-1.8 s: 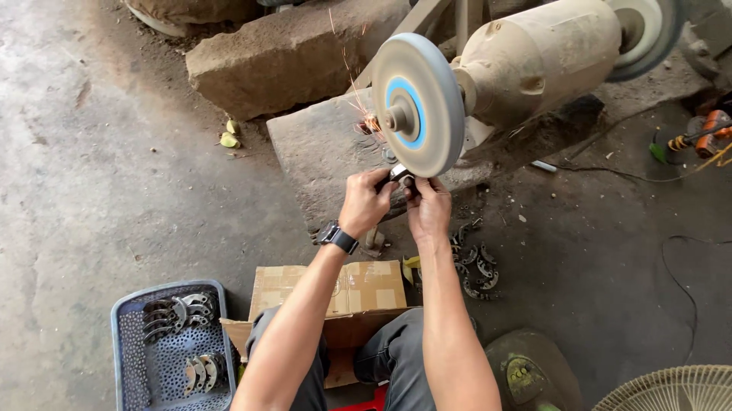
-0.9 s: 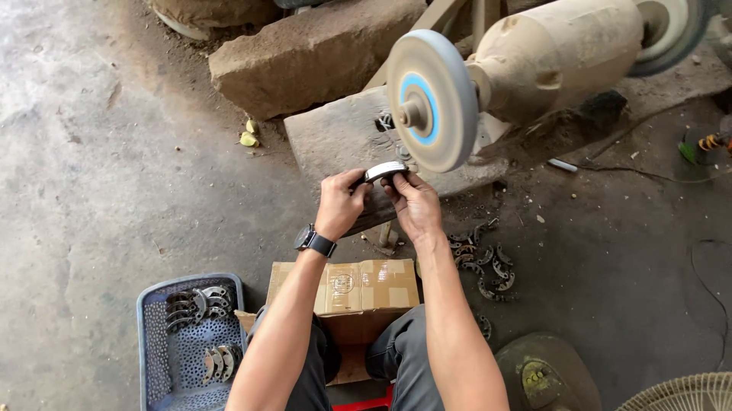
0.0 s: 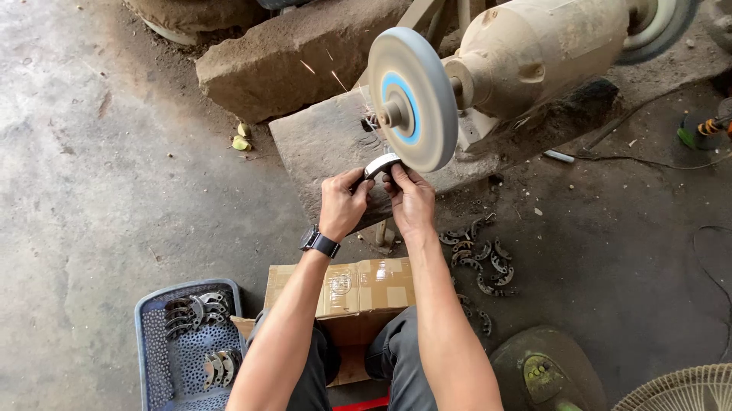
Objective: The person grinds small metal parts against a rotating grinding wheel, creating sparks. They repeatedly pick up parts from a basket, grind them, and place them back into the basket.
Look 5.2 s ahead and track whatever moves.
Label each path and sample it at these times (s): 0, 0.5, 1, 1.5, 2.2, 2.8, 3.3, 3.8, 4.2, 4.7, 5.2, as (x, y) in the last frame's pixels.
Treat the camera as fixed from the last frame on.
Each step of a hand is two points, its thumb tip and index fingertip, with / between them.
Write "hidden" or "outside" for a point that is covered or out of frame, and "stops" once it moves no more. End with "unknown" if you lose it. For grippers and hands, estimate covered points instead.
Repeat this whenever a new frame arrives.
left hand: (368, 181)/(367, 170) (372, 184)/(372, 171) (371, 182)/(369, 169) (365, 183)/(364, 171) (362, 181)/(361, 169) (366, 179)/(363, 168) (358, 188)/(357, 177) (362, 184)/(360, 172) (367, 181)/(365, 169) (378, 192)/(373, 188) (385, 190)/(385, 184)

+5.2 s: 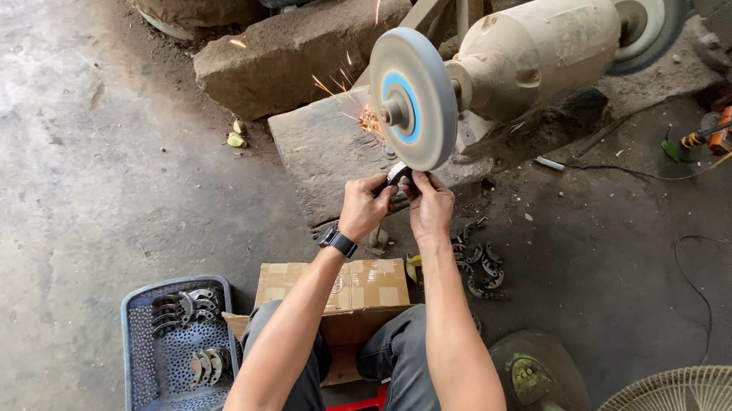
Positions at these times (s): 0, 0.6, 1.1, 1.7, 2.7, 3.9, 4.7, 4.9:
curved metal brake shoe: (398, 172) (387, 167) (387, 165) (385, 165) (404, 177) stops
left hand: (393, 187)/(393, 182) (371, 184)/(371, 171) (373, 181)/(372, 169) (374, 177)/(374, 165) (400, 188)/(394, 186) (405, 182)/(400, 174) (397, 185)/(393, 184) (402, 183)/(395, 176)
right hand: (418, 171)/(415, 166) (403, 171)/(399, 166) (404, 170)/(400, 165) (405, 171)/(400, 166) (428, 172)/(423, 165) (435, 167)/(430, 159) (424, 170)/(418, 162) (431, 170)/(426, 162)

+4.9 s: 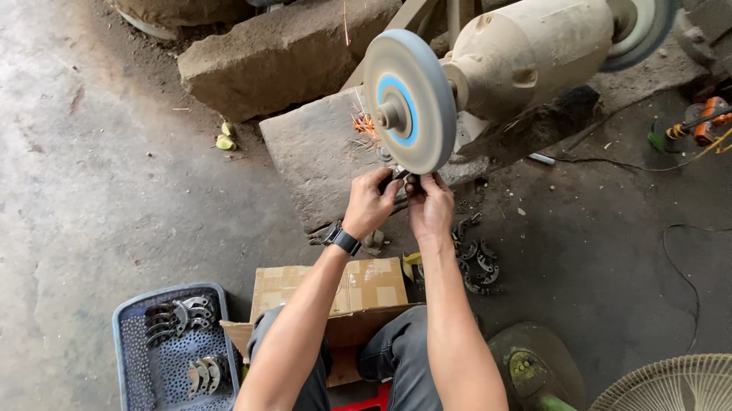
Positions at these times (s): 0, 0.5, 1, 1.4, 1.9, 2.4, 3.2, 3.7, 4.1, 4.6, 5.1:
curved metal brake shoe: (400, 174) (400, 170) (382, 166) (380, 161) (378, 165) (416, 176) (396, 174) (397, 173) (403, 171) (395, 170) (364, 194)
left hand: (398, 182)/(391, 175) (394, 180)/(391, 172) (364, 180)/(364, 168) (368, 177)/(366, 168) (362, 179)/(361, 168) (397, 173)/(399, 176) (390, 190)/(391, 196) (380, 184)/(381, 170) (384, 177)/(390, 162) (377, 183)/(377, 172) (350, 220)/(348, 202)
right hand: (427, 168)/(422, 160) (422, 171)/(419, 162) (396, 172)/(392, 166) (396, 165)/(392, 159) (391, 168)/(386, 162) (425, 181)/(418, 176) (411, 171)/(407, 167) (414, 178)/(408, 170) (422, 175)/(417, 169) (411, 173)/(407, 166) (378, 186)/(371, 182)

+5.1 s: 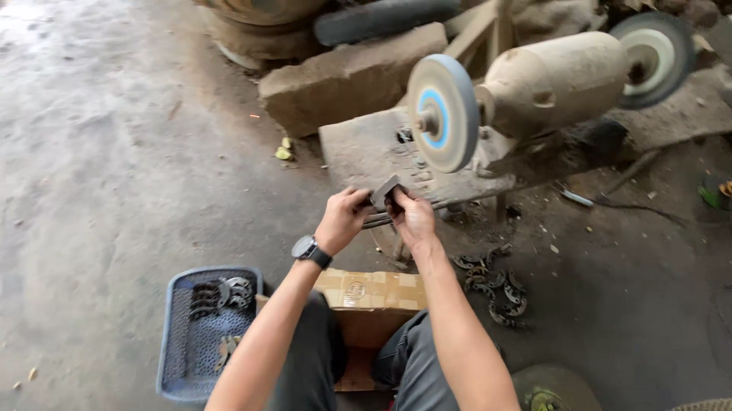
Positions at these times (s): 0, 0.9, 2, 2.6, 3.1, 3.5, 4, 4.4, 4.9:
curved metal brake shoe: (385, 191) (208, 279) hidden hidden hidden hidden hidden (228, 299) (228, 299)
curved metal brake shoe: (517, 324) hidden hidden hidden (529, 309) (510, 313) (495, 259) (435, 198) (420, 182)
left hand: (370, 209)/(371, 192) (222, 291)/(215, 281) (249, 249)/(248, 243) (484, 268)/(489, 255) (496, 278)/(501, 267) (471, 280)/(473, 272) (452, 265)/(459, 246) (417, 205)/(414, 195) (413, 187)/(409, 182)
right hand: (399, 188)/(393, 184) (228, 261)/(227, 256) (257, 244)/(258, 238) (488, 261)/(482, 256) (519, 307)/(517, 321) (512, 306)/(508, 311) (506, 256)/(491, 259) (443, 200)/(439, 194) (438, 193)/(436, 185)

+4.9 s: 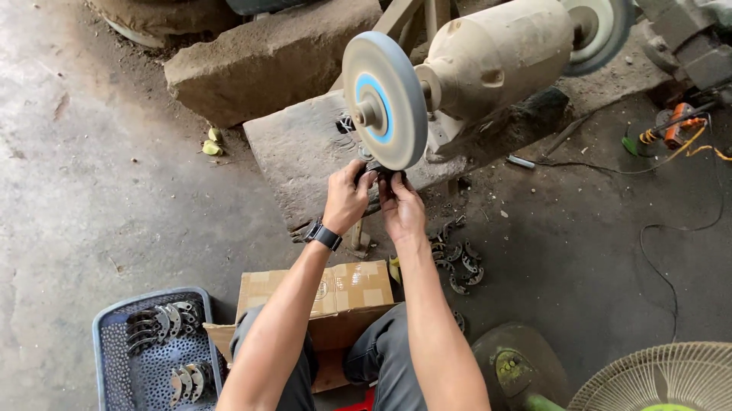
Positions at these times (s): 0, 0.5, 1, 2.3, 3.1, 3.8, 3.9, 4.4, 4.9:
right hand: (398, 174)/(395, 166) (396, 170)/(393, 162) (394, 169)/(391, 160) (394, 176)/(388, 172) (399, 168)/(396, 159) (392, 168)/(389, 159) (396, 168)/(391, 160) (413, 167)/(406, 161) (398, 166)/(395, 158)

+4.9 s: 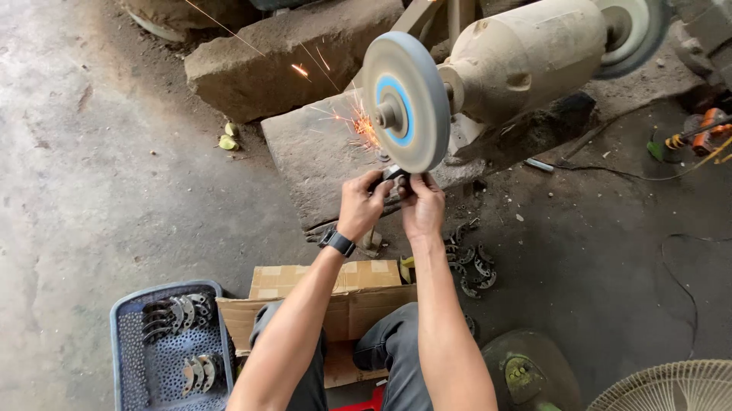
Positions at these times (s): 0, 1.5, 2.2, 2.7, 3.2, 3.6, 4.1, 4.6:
left hand: (387, 182)/(384, 174) (376, 185)/(375, 181) (391, 179)/(389, 172) (373, 186)/(372, 174) (378, 188)/(375, 186) (382, 186)/(381, 181) (376, 182)/(375, 174) (377, 185)/(375, 178)
right hand: (416, 172)/(412, 164) (404, 169)/(400, 161) (418, 172)/(414, 164) (404, 174)/(400, 166) (400, 170)/(397, 163) (406, 169)/(402, 164) stops

